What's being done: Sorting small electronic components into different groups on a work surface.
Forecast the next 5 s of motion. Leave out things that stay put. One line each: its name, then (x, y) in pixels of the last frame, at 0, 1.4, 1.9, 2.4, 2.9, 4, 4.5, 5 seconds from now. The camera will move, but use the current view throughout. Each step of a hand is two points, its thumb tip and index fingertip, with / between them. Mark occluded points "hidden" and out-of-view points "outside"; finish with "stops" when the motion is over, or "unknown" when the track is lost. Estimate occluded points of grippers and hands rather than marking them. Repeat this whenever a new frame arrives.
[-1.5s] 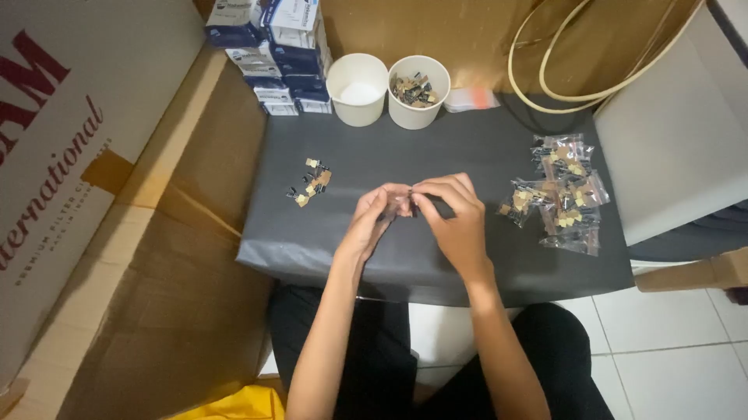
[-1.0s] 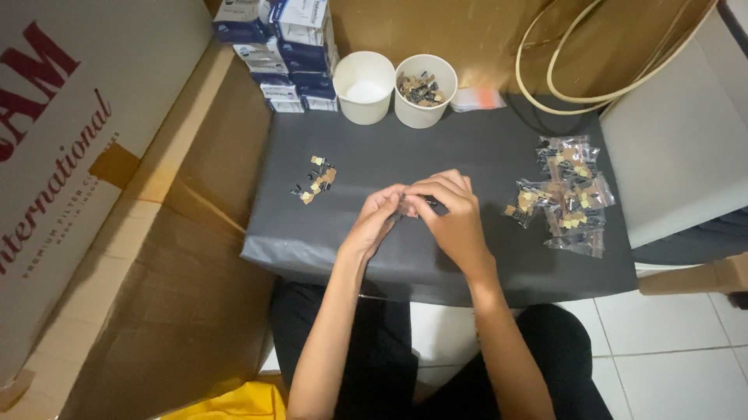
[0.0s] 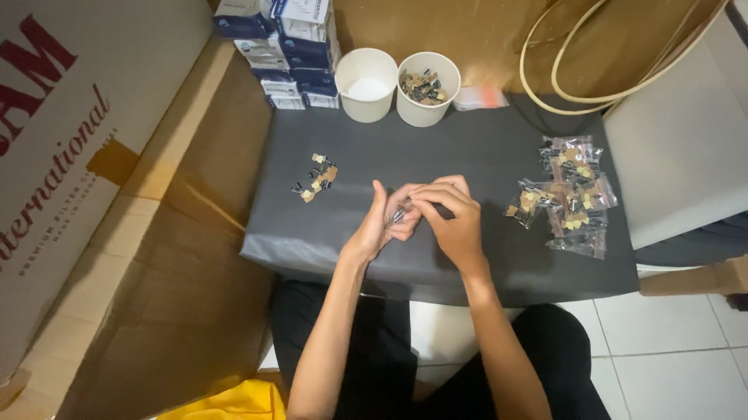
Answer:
small clear zip bag: (400, 212) (414, 211) (406, 211) (407, 210) (407, 208) (418, 210) stops
black clip with cream tab: hidden hidden (430, 203) (426, 198) (440, 187) (426, 206) stops
left hand: (372, 177)/(432, 191) (414, 200)/(438, 201) (399, 189)/(429, 191) (392, 187)/(425, 188) (415, 202)/(423, 186) (439, 223)/(431, 183) stops
right hand: (414, 199)/(412, 200) (417, 217)/(418, 211) (440, 216)/(438, 204) (436, 207)/(439, 206) (451, 199)/(454, 196) (443, 204)/(438, 199) stops

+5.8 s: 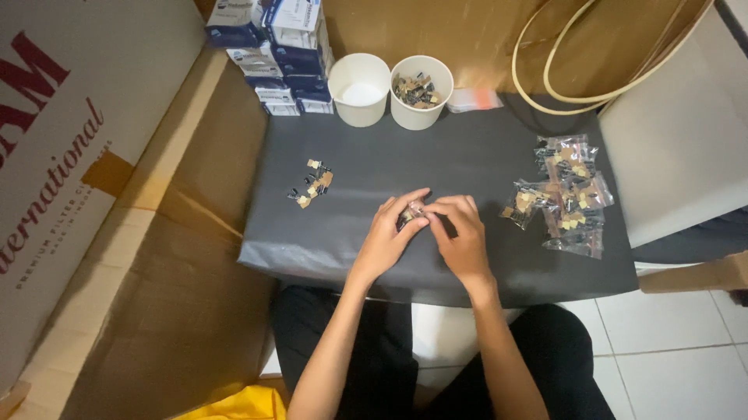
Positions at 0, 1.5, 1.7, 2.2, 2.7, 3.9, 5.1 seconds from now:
small clear zip bag: (410, 215) (373, 210) (376, 218) (370, 214) (379, 210) (402, 221) (395, 219)
black clip with cream tab: hidden (437, 199) (437, 195) (431, 197) (434, 198) (401, 218) hidden
left hand: (428, 219)/(428, 189) (343, 191)/(377, 173) (360, 194)/(391, 183) (339, 192)/(376, 178) (406, 215)/(389, 177) (421, 240)/(420, 192) (418, 236)/(414, 188)
right hand: (432, 211)/(423, 209) (438, 205)/(440, 196) (441, 203)/(443, 198) (442, 201)/(444, 200) (452, 200)/(461, 191) (413, 218)/(415, 221) (424, 222)/(401, 219)

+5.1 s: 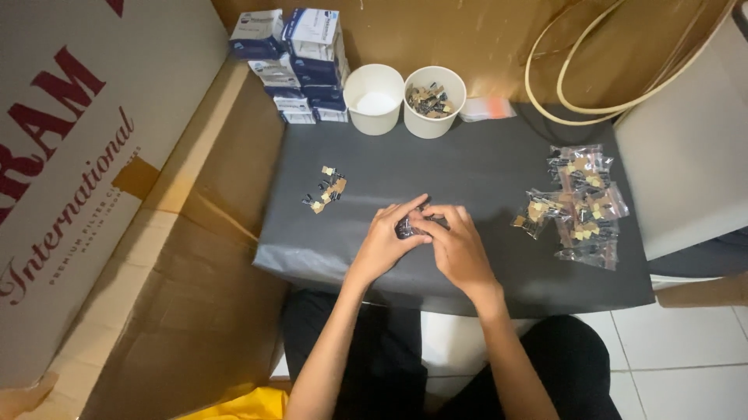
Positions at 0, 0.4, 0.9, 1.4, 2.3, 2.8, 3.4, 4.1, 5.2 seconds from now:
small clear zip bag: (408, 226) (401, 217) (379, 215) (376, 211) (383, 213) (393, 215) (395, 218) (411, 223) (415, 232)
black clip with cream tab: hidden hidden hidden (424, 214) (430, 210) (427, 218) (428, 212) (430, 216) (410, 231)
left hand: (430, 243)/(426, 196) (424, 226)/(413, 188) (398, 208)/(393, 184) (388, 204)/(388, 181) (396, 207)/(394, 183) (410, 216)/(407, 188) (421, 226)/(411, 188) (435, 243)/(428, 199) (435, 251)/(434, 216)
right hand: (436, 229)/(413, 226) (452, 215)/(447, 204) (445, 224)/(441, 211) (433, 222)/(438, 222) (439, 219)/(439, 216) (436, 220)/(433, 220) (443, 216)/(440, 209) (445, 218)/(444, 212) (426, 229)/(423, 228)

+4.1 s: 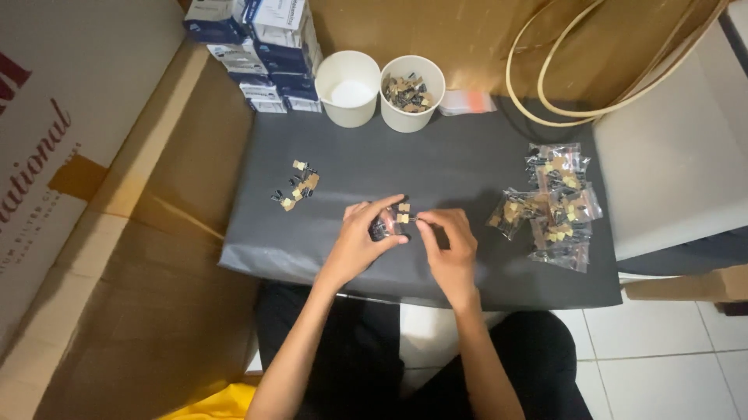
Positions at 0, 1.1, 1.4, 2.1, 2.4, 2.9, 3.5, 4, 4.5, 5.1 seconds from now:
black clip with cream tab: (403, 218) (383, 233) (380, 230) hidden hidden hidden hidden hidden hidden hidden
left hand: (409, 245)/(403, 199) (409, 254)/(408, 217) (407, 250)/(405, 210) (408, 249)/(407, 211) (408, 250)/(407, 210) (408, 244)/(406, 206) (384, 215)/(391, 187) (400, 236)/(392, 195) (400, 232)/(391, 188) (401, 238)/(396, 201)
right hand: (419, 220)/(418, 215) (400, 230)/(397, 230) (417, 227)/(398, 229) (410, 236)/(388, 228) (420, 229)/(393, 223) (420, 226)/(395, 219) (413, 217)/(416, 216) (408, 217)/(412, 216) (421, 212)/(421, 212) (418, 219)/(428, 214)

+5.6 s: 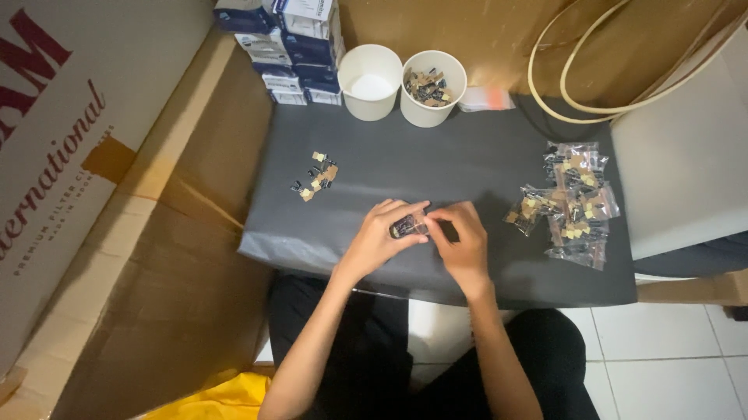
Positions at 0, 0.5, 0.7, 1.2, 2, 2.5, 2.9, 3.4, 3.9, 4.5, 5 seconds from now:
small clear zip bag: (408, 225) (407, 228) (408, 228) (404, 224) (404, 220) (373, 203) (366, 212) (374, 216) (385, 213) (396, 217) (391, 219)
black clip with brown tab: hidden hidden hidden hidden hidden (399, 206) (396, 210) (416, 200) (417, 196) (409, 213) (402, 209)
left hand: (427, 240)/(427, 205) (428, 242)/(429, 208) (429, 243)/(429, 207) (423, 237)/(424, 201) (424, 234)/(422, 196) (393, 199)/(385, 173) (336, 190)/(387, 180) (350, 187)/(401, 195) (391, 206)/(403, 194) (417, 228)/(409, 192) (384, 205)/(415, 199)
right hand: (427, 217)/(430, 216) (422, 220)/(428, 217) (422, 219)/(428, 218) (426, 219)/(416, 213) (424, 224)/(414, 207) (418, 219)/(421, 203) (410, 218)/(416, 213) (431, 208)/(436, 203) (428, 199)/(431, 194) (425, 213)/(427, 212) (421, 213)/(418, 210)

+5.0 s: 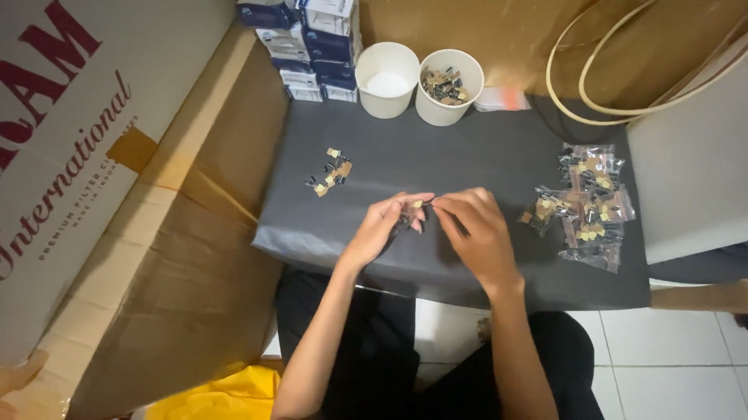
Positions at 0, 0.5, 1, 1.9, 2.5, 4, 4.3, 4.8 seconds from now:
small clear zip bag: (406, 215) (404, 217) (405, 219) (405, 220) (402, 226) (432, 204) stops
left hand: (399, 200)/(429, 195) (400, 186)/(433, 211) (406, 188)/(430, 208) (394, 189)/(421, 209) (405, 191)/(428, 207) (419, 209)/(424, 194) (419, 209)/(427, 197) (414, 203)/(417, 197)
right hand: (436, 209)/(434, 205) (432, 205)/(431, 201) (416, 205)/(415, 204) (418, 213)/(412, 208) (408, 216)/(405, 204) (445, 202)/(458, 185) (444, 206)/(459, 195) (439, 204)/(448, 194)

